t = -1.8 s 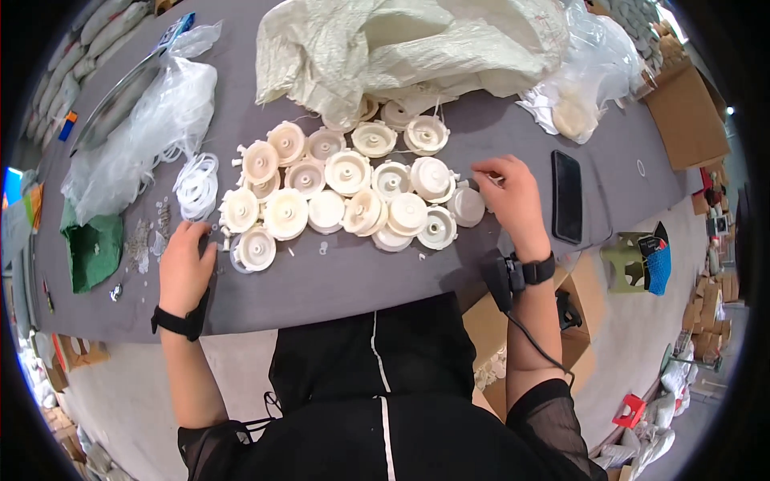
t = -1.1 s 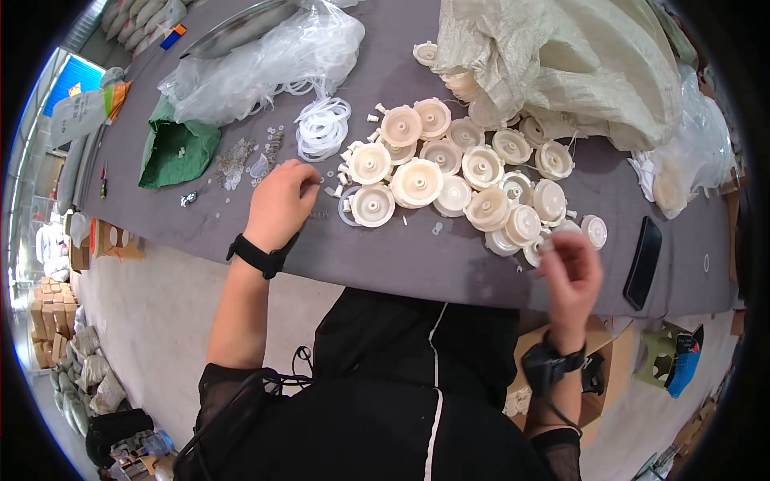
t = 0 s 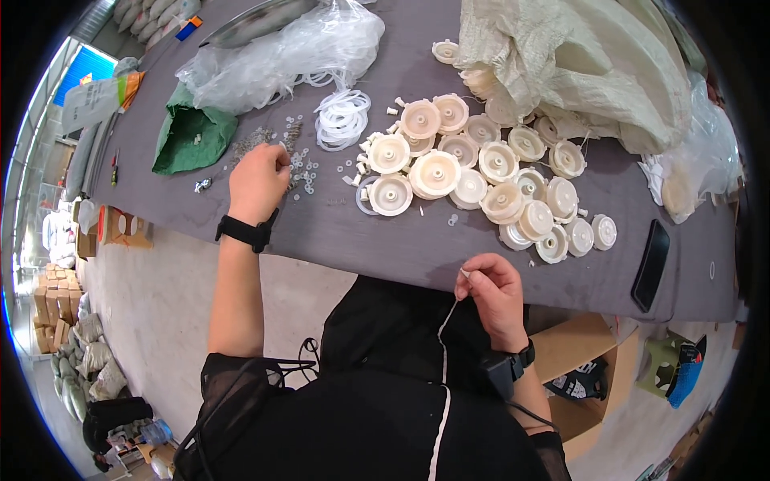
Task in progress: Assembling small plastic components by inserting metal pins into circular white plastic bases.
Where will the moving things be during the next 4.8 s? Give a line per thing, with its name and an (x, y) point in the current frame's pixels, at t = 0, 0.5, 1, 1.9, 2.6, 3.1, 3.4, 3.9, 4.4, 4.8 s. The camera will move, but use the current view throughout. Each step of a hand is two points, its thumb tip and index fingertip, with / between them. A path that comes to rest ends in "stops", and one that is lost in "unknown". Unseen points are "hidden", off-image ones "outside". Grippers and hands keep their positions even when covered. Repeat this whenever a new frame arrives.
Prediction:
round white plastic base: (568, 159) (568, 159) (568, 159) (568, 159) (558, 159) (561, 175) (550, 219) (569, 250) (536, 190) (462, 201)
small white plastic pin: (466, 273) (464, 270) (442, 275) (532, 286) (570, 269) (562, 265) (540, 255) (546, 269) (547, 266) (533, 251)
small metal spring: hidden (335, 206) (437, 270) (540, 278) (572, 262) (564, 258) (543, 248) (548, 262) hidden hidden
left hand: (285, 171)/(284, 164) (337, 213)/(339, 201) (425, 277)/(436, 265) (540, 269)/(568, 243) (551, 149)/(569, 148) (546, 171)/(566, 161) (532, 212)/(548, 200) (542, 255)/(561, 228) (519, 199)/(524, 171) (459, 216)/(446, 187)
right hand: (470, 275)/(464, 268) (467, 276)/(460, 263) (451, 278)/(440, 268) (536, 291)/(538, 272) (574, 275)/(574, 261) (564, 272)/(564, 257) (542, 263)/(546, 246) (547, 274)/(550, 257) (541, 272)/(553, 260) (523, 264)/(535, 256)

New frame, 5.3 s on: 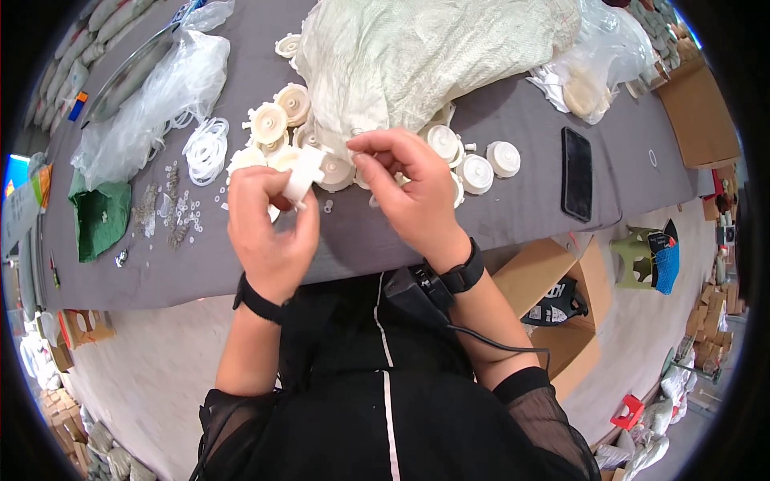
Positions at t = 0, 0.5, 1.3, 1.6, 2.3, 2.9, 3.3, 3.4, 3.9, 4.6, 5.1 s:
round white plastic base: (304, 176) (322, 211) (332, 239) (332, 242) (342, 259) (323, 286) (322, 281) (322, 283) (309, 311) (328, 312) (331, 311)
small clear washer: hidden hidden hidden hidden hidden hidden hidden hidden (308, 282) (328, 278) hidden
left hand: (291, 180)/(281, 182) (317, 221)/(309, 195) (321, 261)/(319, 228) (326, 259)/(320, 232) (335, 277)/(329, 250) (325, 304)/(325, 268) (212, 205)/(209, 198) (214, 204)/(211, 196) (294, 287)/(293, 280) (309, 316)/(327, 291) (317, 317)/(335, 281)
right hand: (362, 160)/(357, 147) (347, 245)/(338, 233) (357, 258)/(352, 245) (355, 263)/(352, 250) (357, 268)/(359, 225) (341, 282)/(341, 255) (338, 276)/(332, 251) (335, 279)/(331, 255) (339, 299)/(326, 290) (347, 297)/(343, 286) (353, 298)/(346, 286)

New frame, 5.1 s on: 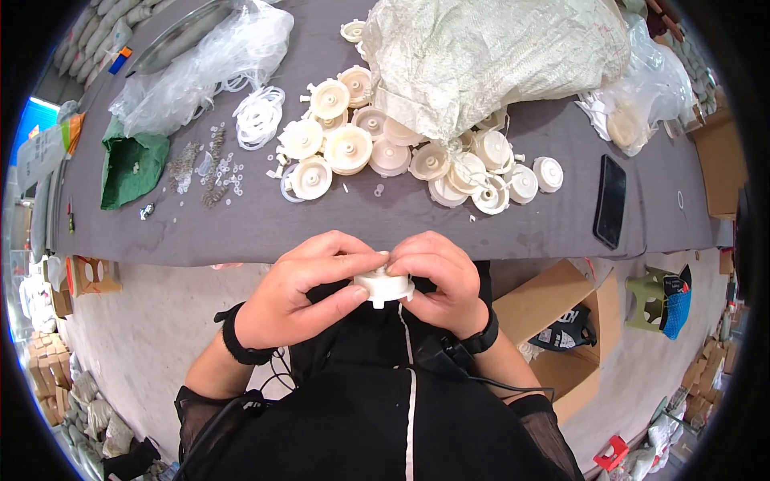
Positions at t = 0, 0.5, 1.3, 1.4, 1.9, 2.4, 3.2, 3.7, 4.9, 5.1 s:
round white plastic base: (384, 286) (379, 287) (382, 269) (400, 241) hidden hidden hidden hidden hidden hidden
small white plastic pin: hidden hidden hidden (271, 174) (271, 174) (283, 165) (364, 232) (381, 228) (373, 241) (377, 245)
left hand: (360, 293)/(385, 261) (367, 300)/(387, 259) (359, 292)/(366, 260) (345, 260)/(346, 234) (261, 185)/(261, 172) (276, 175)/(272, 170) (353, 236)/(358, 224) (225, 196)/(221, 192) (343, 237)/(350, 224) (352, 230)/(359, 218)
right hand: (394, 282)/(393, 268) (393, 285)/(393, 270) (390, 277)/(396, 259) (406, 242)/(413, 225) (458, 216)/(445, 200) outside (371, 227)/(354, 224) (392, 221)/(385, 221) (382, 249)/(373, 237) (385, 250)/(378, 240)

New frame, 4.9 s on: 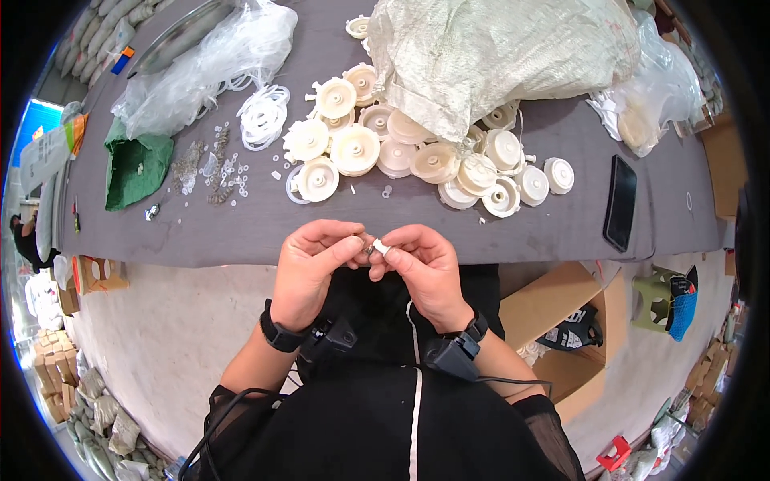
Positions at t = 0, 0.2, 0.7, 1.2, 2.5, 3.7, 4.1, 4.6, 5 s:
round white plastic base: (500, 115) (500, 115) (500, 115) (500, 115) (497, 198) (403, 251) (404, 248) (403, 263) (390, 281)
small white plastic pin: (380, 247) (385, 250) (407, 242) (507, 216) (512, 248) hidden hidden hidden hidden
small metal spring: (366, 242) (373, 239) (398, 235) (496, 203) (498, 239) hidden hidden hidden hidden
small clear washer: hidden hidden hidden hidden hidden hidden (273, 159) (279, 152) (346, 204)
left hand: (350, 241)/(357, 227) (359, 234)/(366, 221) (387, 233)/(395, 224) (500, 149)/(498, 140) (482, 204)/(480, 189) (378, 264)/(374, 259) (262, 170)/(262, 163) (277, 158)/(271, 157) (331, 211)/(330, 210)
right hand: (389, 253)/(380, 241) (393, 255)/(385, 244) (410, 245)/(402, 232) (511, 224)/(505, 205) (502, 252)/(506, 230) (399, 259)/(405, 237) (407, 248)/(391, 231) (399, 267)/(401, 246) (393, 281)/(397, 264)

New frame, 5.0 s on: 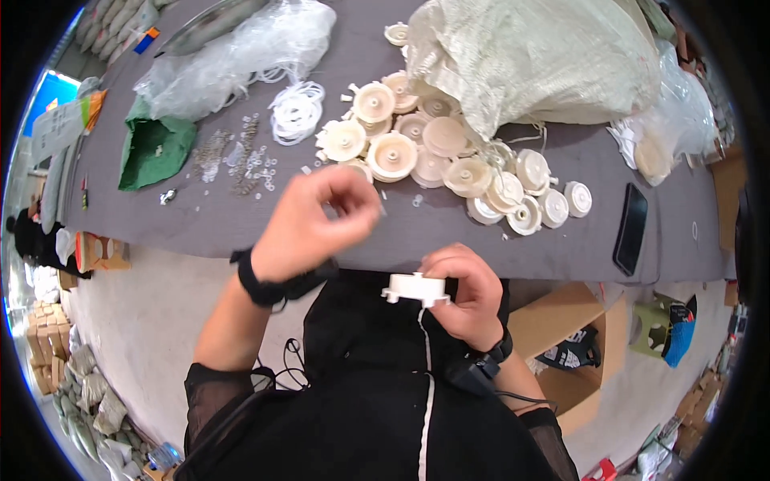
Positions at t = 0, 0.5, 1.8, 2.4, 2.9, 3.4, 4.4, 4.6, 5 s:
large woven sack: (532, 66) (532, 66) (532, 66) (565, 57) (602, 37) (573, 33) (571, 42) (571, 52) (577, 54)
round white plastic base: (416, 289) (407, 305) (482, 234) hidden hidden hidden hidden hidden hidden
small clear washer: (381, 209) (411, 281) hidden hidden hidden hidden hidden hidden hidden
left hand: (367, 215)/(365, 213) (396, 281)/(400, 273) (404, 274)/(410, 244) (522, 91)/(527, 43) (582, 43)/(593, 25) (541, 108)/(557, 92) (442, 53)/(447, 26) (433, 50)/(433, 37) (430, 41)/(429, 13)
right hand: (421, 289)/(428, 272) (413, 298)/(421, 285) (483, 238)/(486, 227) (530, 225)/(555, 202) (570, 53)/(570, 48) (679, 62)/(666, 43) (651, 78)/(643, 72) (659, 75)/(640, 62) (665, 85)/(617, 39)

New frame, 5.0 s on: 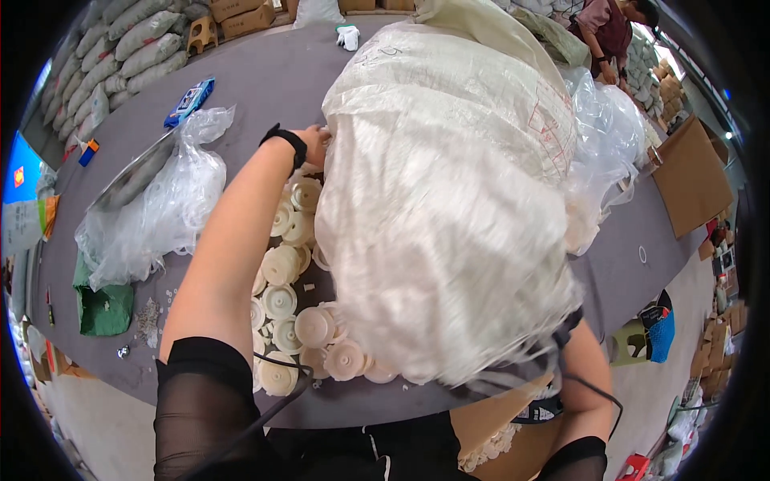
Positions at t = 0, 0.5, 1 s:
large woven sack: (448, 192) (479, 129) (474, 153)
left hand: (318, 175)/(317, 136) (354, 190)/(355, 167) (352, 228)/(372, 202)
right hand: (563, 200)/(494, 160) (615, 132)/(566, 84) (533, 194)/(497, 194)

